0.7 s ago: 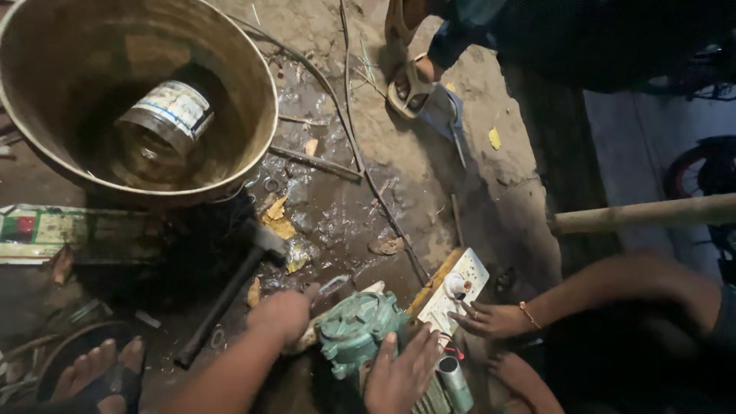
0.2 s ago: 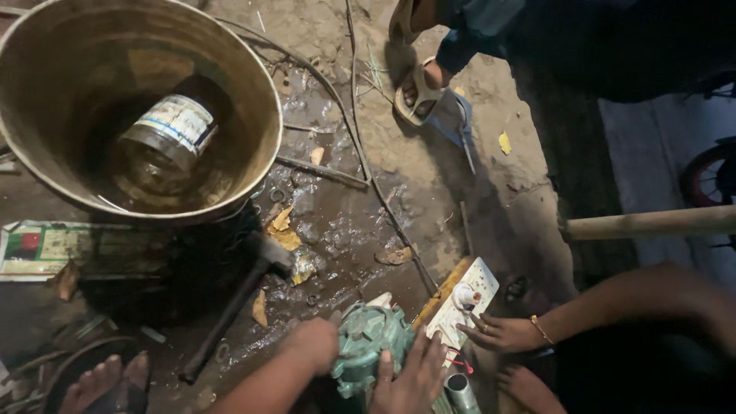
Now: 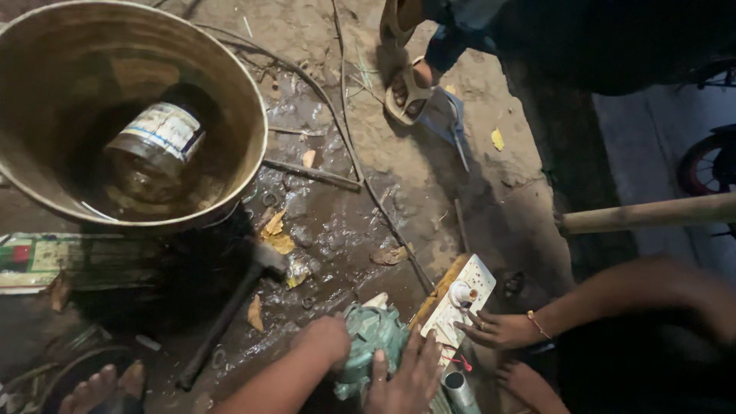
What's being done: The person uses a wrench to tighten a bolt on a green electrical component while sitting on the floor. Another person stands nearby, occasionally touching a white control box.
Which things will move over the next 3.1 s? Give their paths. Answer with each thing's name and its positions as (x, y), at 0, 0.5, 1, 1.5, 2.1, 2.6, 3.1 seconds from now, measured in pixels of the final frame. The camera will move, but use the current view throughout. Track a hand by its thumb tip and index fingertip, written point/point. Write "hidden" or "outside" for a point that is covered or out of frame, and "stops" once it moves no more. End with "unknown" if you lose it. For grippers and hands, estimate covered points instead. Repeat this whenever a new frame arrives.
metal wrench: (343, 315) (331, 319) (329, 323) (325, 326) (324, 328) (316, 335) (322, 327)
left hand: (329, 344)/(329, 326) (333, 339)/(338, 314) (322, 340)/(322, 322) (319, 340)/(314, 327) (318, 337)/(311, 329) (312, 347)/(306, 324) (324, 331)/(312, 324)
right hand: (377, 345)/(422, 320) (374, 347)/(420, 320) (366, 345)/(415, 321) (360, 342)/(415, 318) (362, 326)/(422, 302) (349, 353)/(407, 321) (497, 392)/(492, 385)

